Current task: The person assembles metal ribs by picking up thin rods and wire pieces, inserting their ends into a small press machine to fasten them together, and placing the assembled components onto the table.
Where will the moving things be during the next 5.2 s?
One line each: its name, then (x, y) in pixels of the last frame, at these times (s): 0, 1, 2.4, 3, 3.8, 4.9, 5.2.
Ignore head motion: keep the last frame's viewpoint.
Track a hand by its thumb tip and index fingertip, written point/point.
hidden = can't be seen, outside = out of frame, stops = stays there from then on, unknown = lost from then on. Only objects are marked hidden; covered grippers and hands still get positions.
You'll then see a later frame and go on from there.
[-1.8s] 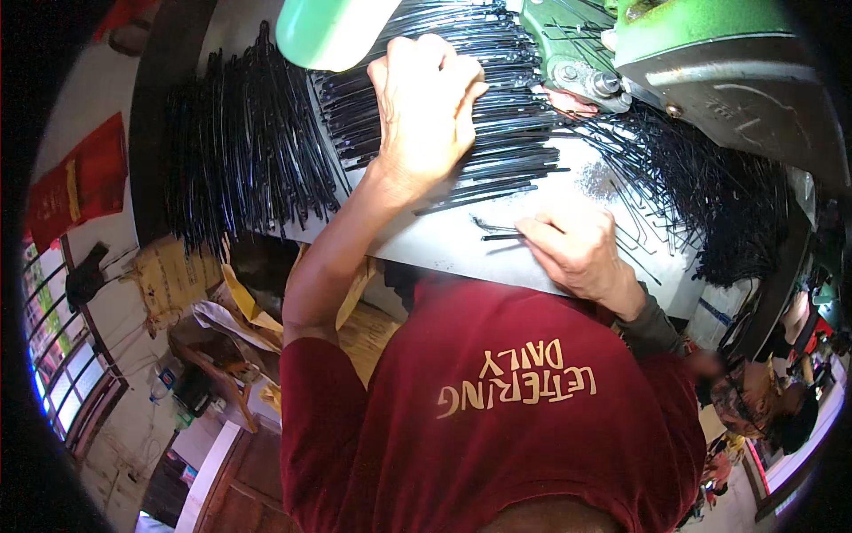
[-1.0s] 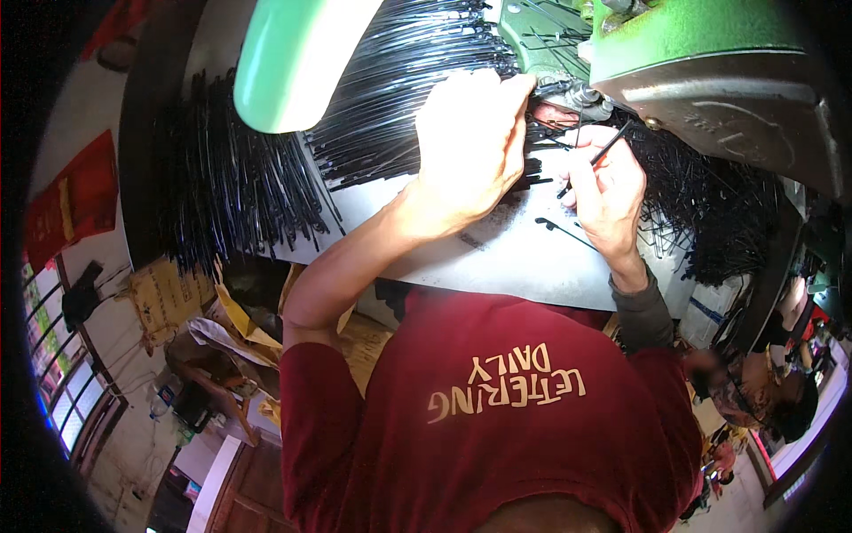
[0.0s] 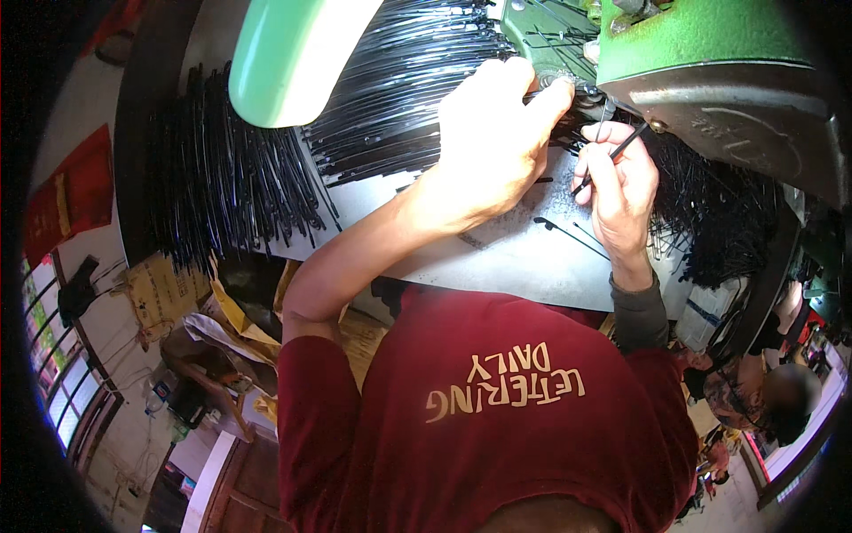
black folding metal rib: (575, 99) (576, 97) (516, 122) (568, 82) (576, 78) (577, 78) (539, 74)
short black metal strut: (612, 155) (610, 149) (553, 124) hidden hidden hidden hidden
left hand: (539, 105)/(566, 88) (542, 107)/(565, 97) (471, 140)/(472, 153) (544, 68)/(551, 76) (548, 62)/(565, 64) (547, 60)/(561, 63) (505, 66)/(520, 62)
right hand: (592, 146)/(587, 132) (589, 143)/(583, 130) (558, 174)/(546, 105) (672, 131)/(644, 106) (671, 131)/(647, 105) (671, 126)/(645, 105) (605, 191)/(591, 179)

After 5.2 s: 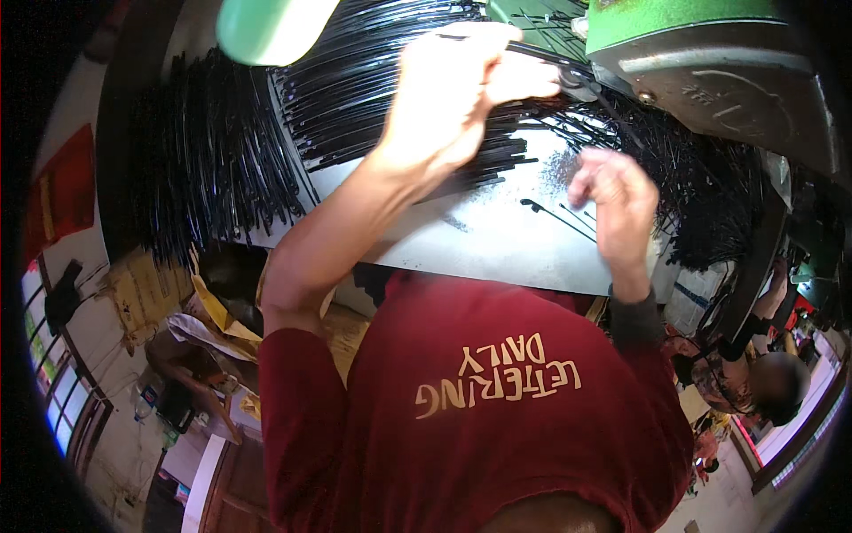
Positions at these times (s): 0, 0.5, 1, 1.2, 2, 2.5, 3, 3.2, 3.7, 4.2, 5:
black folding metal rib: (532, 52) (453, 163) (418, 176) (466, 206) (508, 180) (514, 170) (510, 178) (509, 181) (511, 177) (508, 175) (529, 169)
thin black tipped rod: (560, 220) (547, 184) (547, 180) (553, 182) (583, 188) (601, 197) (602, 193) (602, 189) (598, 185) (610, 165) (545, 197)
left hand: (499, 42)/(513, 41) (399, 109)/(417, 116) (381, 115)/(402, 126) (476, 123)/(471, 136) (550, 121)/(555, 109) (557, 118)/(558, 102) (565, 105)/(566, 74) (570, 107)/(572, 83) (574, 100)/(582, 78) (574, 102)/(582, 77) (585, 101)/(581, 76)
right hand: (594, 172)/(581, 161) (554, 195)/(557, 184) (553, 192)/(556, 179) (564, 168)/(572, 161) (576, 125)/(569, 112) (585, 113)/(579, 104) (591, 102)/(580, 96) (592, 100)/(583, 98) (607, 95)/(586, 95) (609, 92)/(589, 104) (558, 150)/(537, 186)

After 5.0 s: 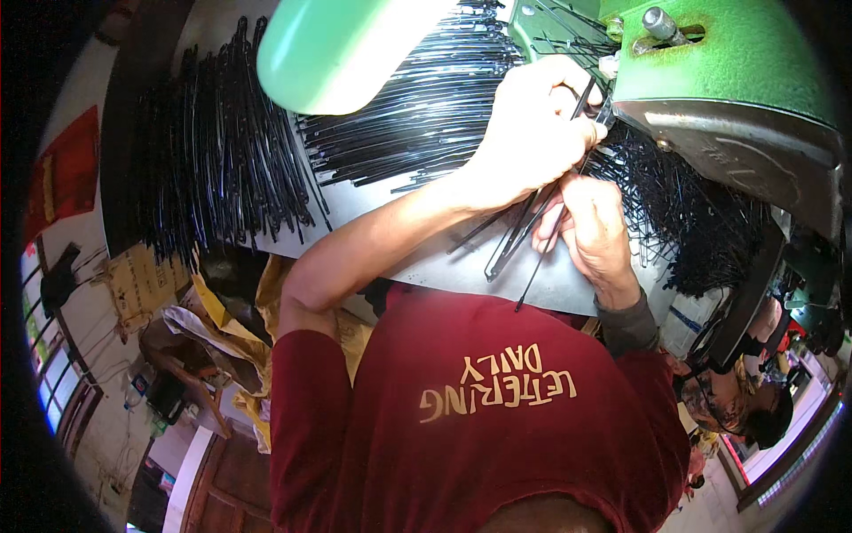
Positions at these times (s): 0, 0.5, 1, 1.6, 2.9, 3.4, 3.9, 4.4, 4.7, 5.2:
black folding metal rib: hidden hidden hidden hidden (536, 140) (557, 118) (599, 110) (607, 112) (597, 104) hidden
small hooked wire: hidden hidden hidden (581, 207) (547, 166) (565, 140) (604, 124) hidden hidden hidden
left hand: (596, 132)/(594, 106) (594, 120)/(582, 115) (608, 124)/(595, 136) (426, 199)/(420, 194) (515, 157)/(519, 148) (546, 131)/(546, 119) (579, 118)/(582, 110) (579, 149)/(582, 130) (570, 150)/(585, 111) (464, 86)/(468, 69)
right hand: (565, 179)/(541, 212) (577, 165)/(547, 196) (478, 274)/(482, 278) (607, 224)/(607, 215) (556, 191)/(554, 183) (565, 159)/(567, 152) (606, 134)/(596, 136) (608, 131)/(599, 129) (602, 126)/(581, 123) (533, 237)/(540, 229)

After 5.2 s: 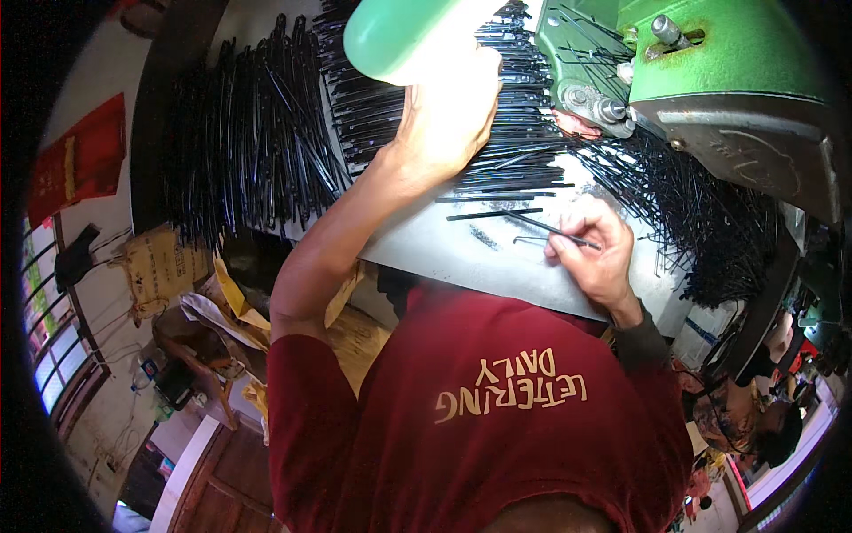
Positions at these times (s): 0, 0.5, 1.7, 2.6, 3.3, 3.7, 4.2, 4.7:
black folding metal rib: hidden hidden (591, 110) (609, 119) (521, 149) (589, 96) (600, 95) (603, 96)
short black metal strut: (554, 231) (584, 194) (619, 167) (627, 158) (581, 148) hidden hidden hidden
left hand: (493, 91)/(497, 75) (513, 65)/(533, 53) (569, 122)/(583, 103) (572, 152)/(580, 126) (485, 107)/(499, 141) (564, 83)/(579, 84) (577, 77)/(587, 86) (579, 77)/(588, 89)
right hand: (555, 238)/(561, 230) (565, 212)/(573, 217) (602, 158)/(600, 147) (615, 152)/(602, 150) (620, 138)/(593, 127) (678, 148)/(654, 132) (675, 148)/(660, 132) (675, 151)/(660, 136)

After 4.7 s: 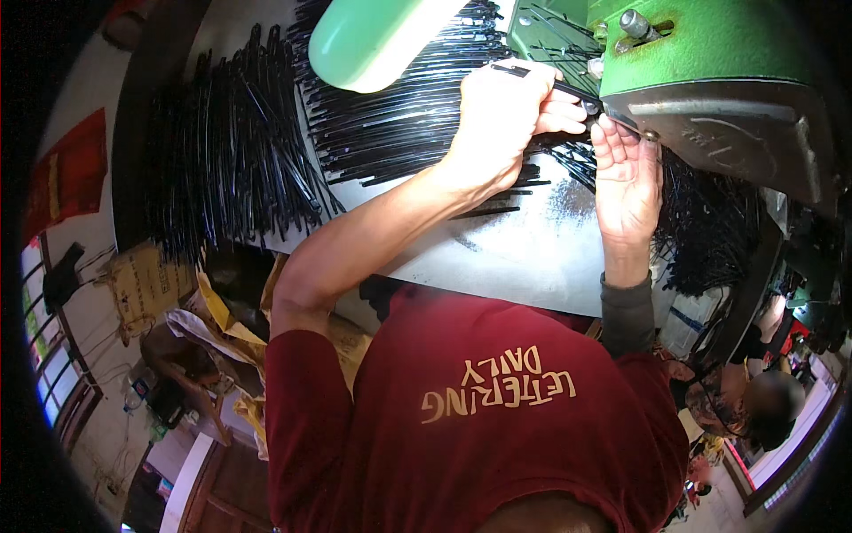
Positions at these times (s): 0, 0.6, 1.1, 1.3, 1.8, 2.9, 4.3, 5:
black folding metal rib: (575, 92) (574, 93) (566, 98) (580, 106) (600, 216) (516, 215) (515, 207) (528, 198)
thin black tipped rod: hidden hidden hidden hidden hidden (594, 221) (595, 223) (542, 232)
left hand: (550, 74)/(560, 86) (552, 83)/(561, 86) (545, 78)/(549, 79) (538, 68)/(549, 80) (566, 156)/(566, 165) (579, 146)/(580, 152) (581, 131)/(580, 119) (586, 139)/(582, 116)
right hand: (650, 142)/(635, 129) (654, 137)/(636, 119) (645, 141)/(623, 133) (635, 152)/(606, 142) (703, 197)/(709, 188) (595, 154)/(577, 148) (603, 130)/(594, 138) (561, 173)/(542, 199)

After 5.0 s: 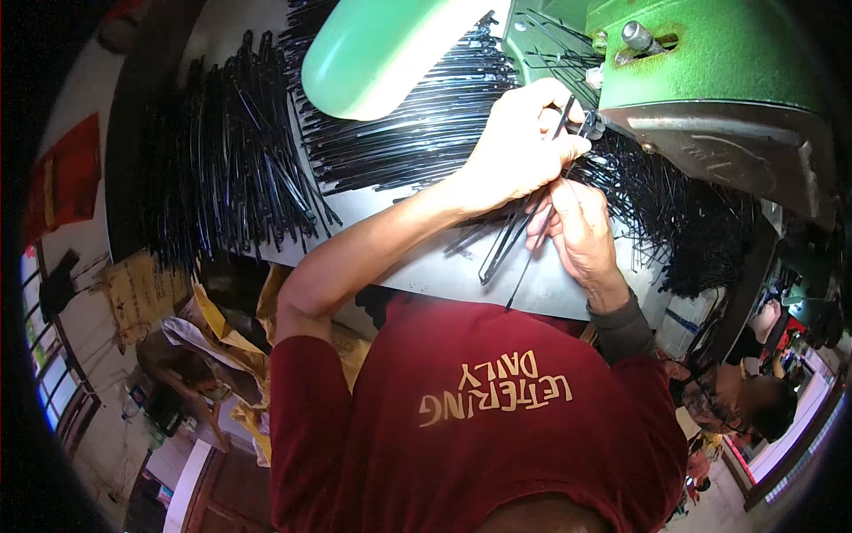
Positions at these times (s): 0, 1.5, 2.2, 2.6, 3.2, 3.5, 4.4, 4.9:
black folding metal rib: (524, 207) (539, 203) (535, 204) (536, 205) (476, 198) hidden hidden hidden
black folding metal rib: hidden hidden hidden hidden hidden hidden (543, 138) (553, 123)
small hooked wire: hidden hidden hidden hidden hidden (558, 183) (549, 170) (562, 153)
left hand: (582, 147)/(578, 124) (597, 125)/(575, 122) (594, 126)/(569, 127) (592, 125)/(565, 131) (542, 101)/(533, 100) (378, 137)/(374, 103) (528, 151)/(532, 140) (534, 140)/(542, 123)
right hand: (557, 181)/(538, 206) (573, 163)/(548, 181) (570, 165)/(546, 185) (576, 168)/(548, 190) (551, 216)/(550, 207) (581, 201)/(584, 187) (553, 192)/(553, 179) (559, 171)/(562, 162)

